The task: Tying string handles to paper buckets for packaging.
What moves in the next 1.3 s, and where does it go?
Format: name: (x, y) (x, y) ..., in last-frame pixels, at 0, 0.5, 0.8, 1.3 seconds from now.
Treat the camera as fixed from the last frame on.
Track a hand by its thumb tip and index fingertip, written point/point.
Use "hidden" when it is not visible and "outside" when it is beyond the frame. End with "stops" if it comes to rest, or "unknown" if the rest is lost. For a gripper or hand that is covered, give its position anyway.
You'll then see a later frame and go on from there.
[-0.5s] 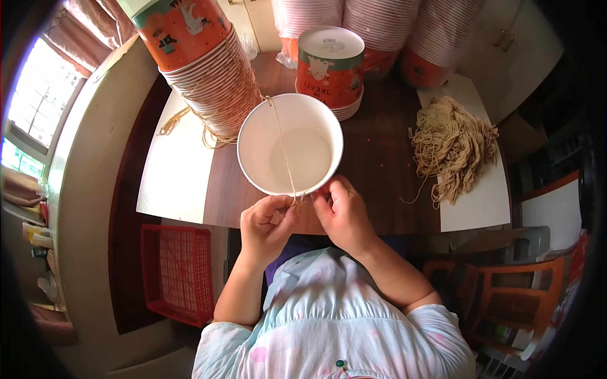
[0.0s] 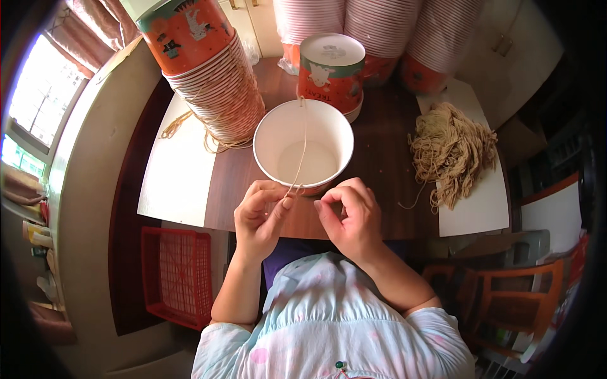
orange paper bucket with white interior: (303, 145) (305, 153) (311, 150) (291, 153)
beige string handle: (303, 156) (286, 157) stops
left hand: (292, 200)/(292, 196) (270, 204)/(270, 207) (253, 196)/(256, 197) (196, 174)/(223, 152)
right hand: (320, 202)/(325, 198) (299, 205)/(301, 200) (302, 200)/(302, 193) (333, 119)/(327, 105)

